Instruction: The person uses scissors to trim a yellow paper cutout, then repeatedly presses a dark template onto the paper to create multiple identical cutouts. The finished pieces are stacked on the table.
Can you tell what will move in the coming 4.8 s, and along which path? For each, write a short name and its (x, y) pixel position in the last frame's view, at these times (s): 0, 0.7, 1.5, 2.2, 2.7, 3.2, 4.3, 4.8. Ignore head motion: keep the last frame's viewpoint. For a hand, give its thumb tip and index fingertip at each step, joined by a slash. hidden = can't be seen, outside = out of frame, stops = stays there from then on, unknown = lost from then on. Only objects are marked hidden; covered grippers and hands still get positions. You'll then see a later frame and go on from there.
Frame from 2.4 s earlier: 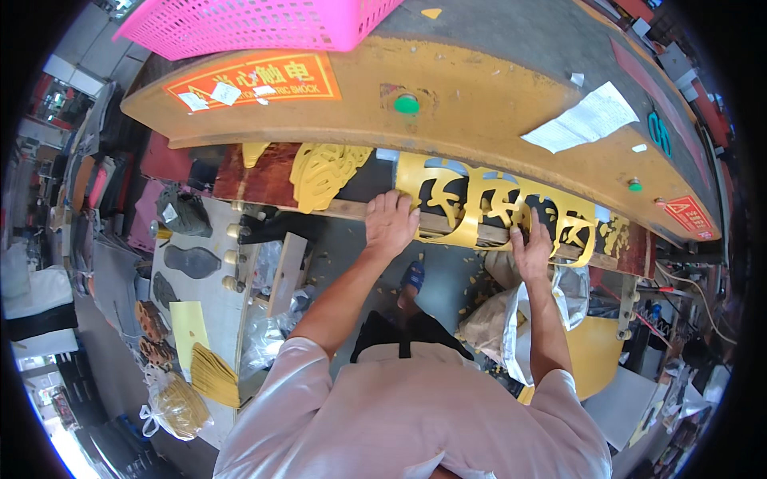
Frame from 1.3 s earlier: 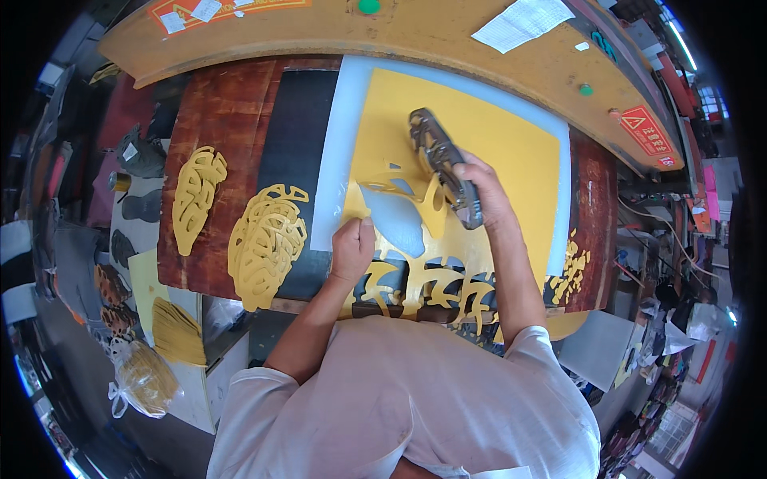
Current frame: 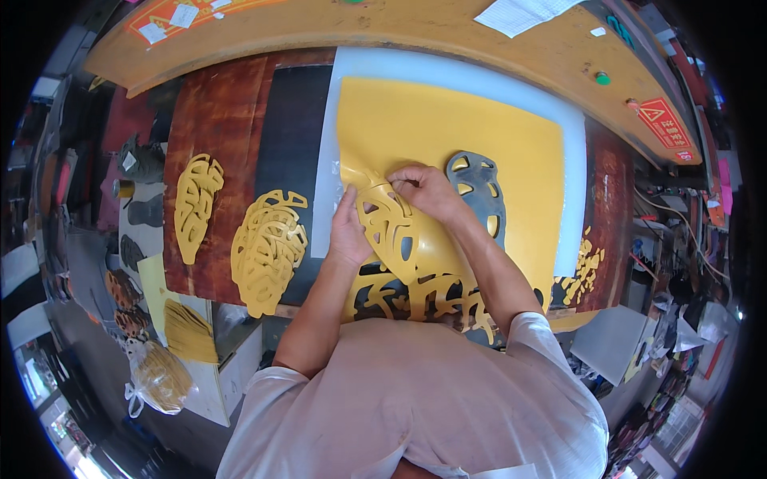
large yellow sheet: (449, 180) (450, 205) (436, 208) (437, 202) stops
yellow lattice cutout: (387, 225) (392, 232) (373, 256) (382, 267) (371, 261) (372, 263) (382, 250) (375, 242)
left hand: (351, 186)/(377, 182) (370, 183)/(379, 185) (350, 223)/(358, 212) (371, 228)/(382, 225) (331, 183)/(326, 188) (341, 176)/(331, 186) (358, 165)/(355, 183) (347, 167)/(345, 191)
right hand: (393, 189)/(389, 184) (392, 140)/(405, 147) (385, 138)/(401, 148) (367, 199)/(366, 197) (369, 210)/(369, 211) (368, 214)/(365, 208) (359, 191)/(371, 179) (351, 191)/(366, 196)

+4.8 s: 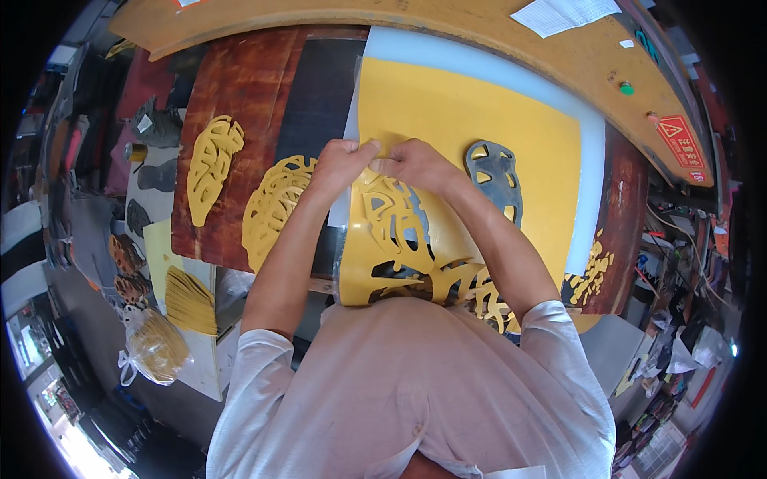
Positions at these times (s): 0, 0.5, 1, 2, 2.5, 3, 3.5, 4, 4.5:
dark metal cutting die: (495, 181) (495, 181) (495, 181) (500, 160) (491, 148) (471, 147) (470, 147) (464, 170) (464, 170)
large yellow sheet: (458, 180) (458, 179) (454, 183) (468, 191) (467, 180) (467, 179) (467, 179) (467, 179) (470, 186)
yellow lattice cutout: (394, 218) (390, 215) (394, 214) (407, 182) stops
left hand: (373, 141)/(368, 165) (372, 134)/(370, 153) (360, 166)/(364, 173) (434, 221)/(441, 190) (423, 205)/(426, 174) (422, 209)/(426, 177) (422, 208)/(422, 178) (347, 166)/(329, 145) (359, 158)/(327, 142)
right hand: (375, 164)/(389, 171) (380, 161)/(390, 167) (377, 196)/(381, 191) (478, 184)/(502, 156) (463, 165)/(487, 144) (444, 178)/(468, 147) (438, 176)/(462, 146) (570, 183)/(590, 180) (580, 186)/(593, 193)

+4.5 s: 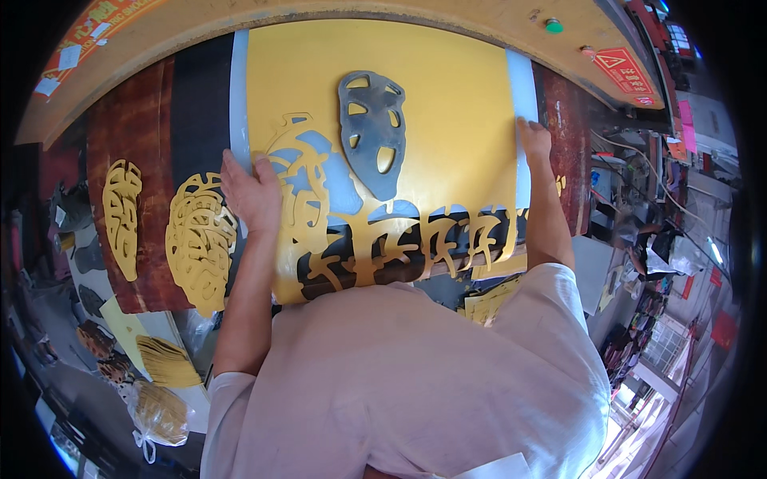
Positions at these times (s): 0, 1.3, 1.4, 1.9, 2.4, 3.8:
large yellow sheet: (389, 150) (384, 146) (381, 212) stops
red wooden sliding table: (348, 162) (348, 162) (348, 162) (348, 162) (343, 164) (361, 94)
left hand: (260, 158)/(224, 152) (275, 169)/(237, 159) (279, 180)/(244, 162) (349, 232)/(342, 199) (296, 271)/(284, 251) (237, 106)/(226, 100)
right hand: (514, 119)/(529, 123) (519, 136)/(537, 132) (502, 129)/(516, 117) (343, 174)/(360, 133) (344, 184)/(358, 146) (539, 64)/(557, 56)

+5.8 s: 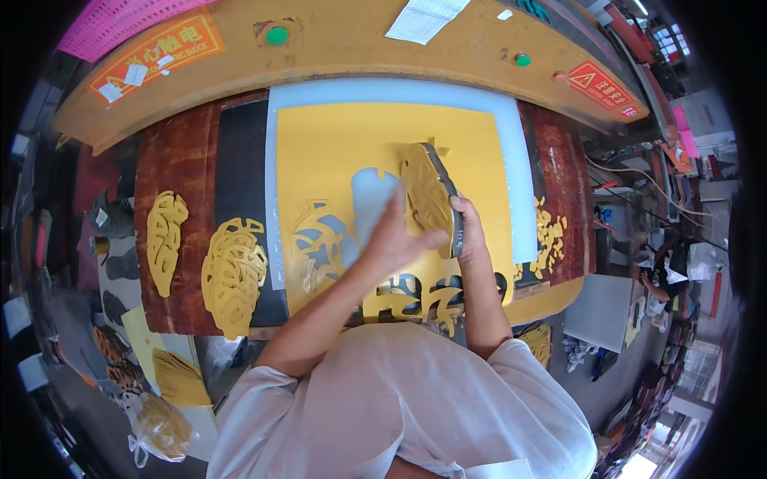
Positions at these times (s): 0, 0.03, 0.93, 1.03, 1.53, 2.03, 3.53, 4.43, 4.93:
dark metal cutting die: (436, 198) (436, 198) (436, 186) (440, 172) (439, 174) (440, 176) (447, 194) stops
yellow lattice cutout: (422, 195) (422, 196) (328, 234) (340, 235) (360, 235) (366, 244) stops
left hand: (423, 226)/(399, 192) (443, 243)/(417, 198) (292, 235)/(297, 244) (301, 275)/(302, 283) (356, 168)/(339, 179) (387, 183)/(369, 176) (343, 243)/(319, 231) (327, 190)/(337, 191) (317, 189)/(325, 187)
right hand: (454, 195)/(432, 183) (452, 197)/(431, 185) (433, 198)/(453, 159) (432, 203)/(454, 160) (426, 205)/(439, 178) (426, 206)/(438, 178) (402, 164)/(404, 147) (363, 175)/(361, 177) (361, 190)/(366, 195)

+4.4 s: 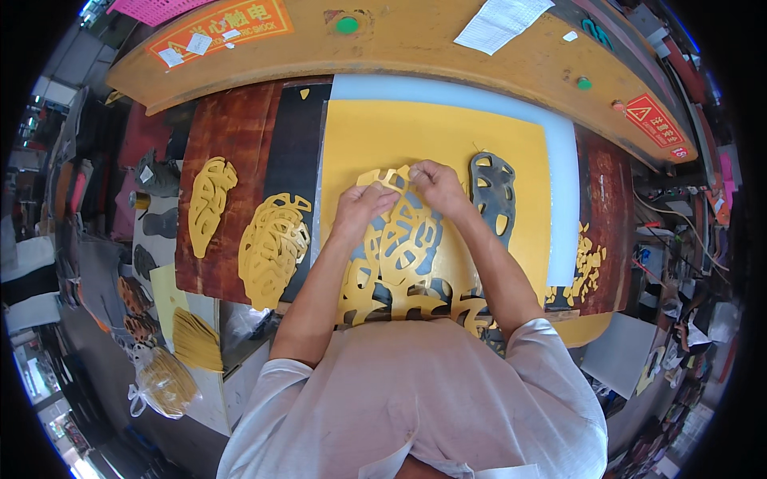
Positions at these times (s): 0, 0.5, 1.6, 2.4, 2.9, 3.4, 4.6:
yellow lattice cutout: (404, 236) (403, 241) (402, 255) (400, 255) (414, 229) (360, 159) (242, 232)
left hand: (377, 181)/(386, 183) (367, 179)/(375, 178) (366, 207)/(372, 205) (381, 193)/(390, 196) (404, 238)/(386, 226) (330, 187)/(326, 176) (353, 272)/(353, 253)
right hand: (415, 172)/(412, 174) (410, 187)/(414, 192) (403, 201)/(405, 190) (400, 211)/(405, 206) (437, 238)/(438, 236) (449, 223)/(446, 218) (503, 215)/(515, 202)

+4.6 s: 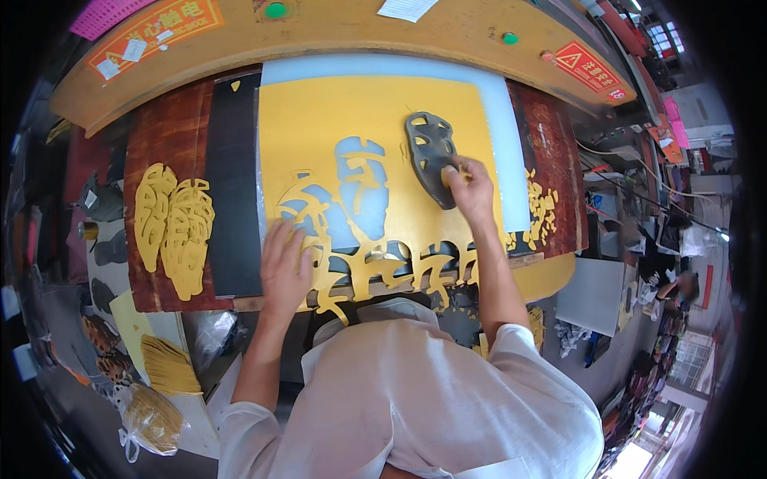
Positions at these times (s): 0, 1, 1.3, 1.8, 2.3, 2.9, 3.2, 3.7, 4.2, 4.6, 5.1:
dark metal cutting die: (433, 157) (536, 231) (538, 228) (540, 224) (540, 211) (446, 155) (424, 161) (409, 101) (408, 77) hidden hidden
large yellow sheet: (383, 186) (384, 179) (386, 175) (387, 179) (389, 182) (398, 180) (394, 172) (389, 128) (386, 109) (382, 99) (384, 103)
red wooden sliding table: (360, 186) (360, 186) (360, 186) (360, 186) (360, 186) (360, 186) (360, 186) (364, 159) (363, 151) (359, 137) (373, 134)
left hand: (305, 251)/(302, 231) (404, 183)/(396, 164) (435, 149)/(438, 128) (388, 166)/(381, 138) (374, 248)/(368, 212) (401, 215)/(374, 168) (400, 216)/(375, 170) (349, 200)/(340, 181) (337, 134)/(327, 134) (328, 94)/(320, 95) (320, 95)/(310, 100)
right hand: (446, 168)/(456, 155) (552, 245)/(537, 218) (554, 240)/(534, 218) (559, 231)/(538, 213) (549, 206)/(543, 198) (431, 187)/(442, 165) (405, 194)/(416, 174) (408, 112)/(421, 101) (453, 132)/(456, 130) (487, 86)/(499, 80) (427, 98)/(429, 98)

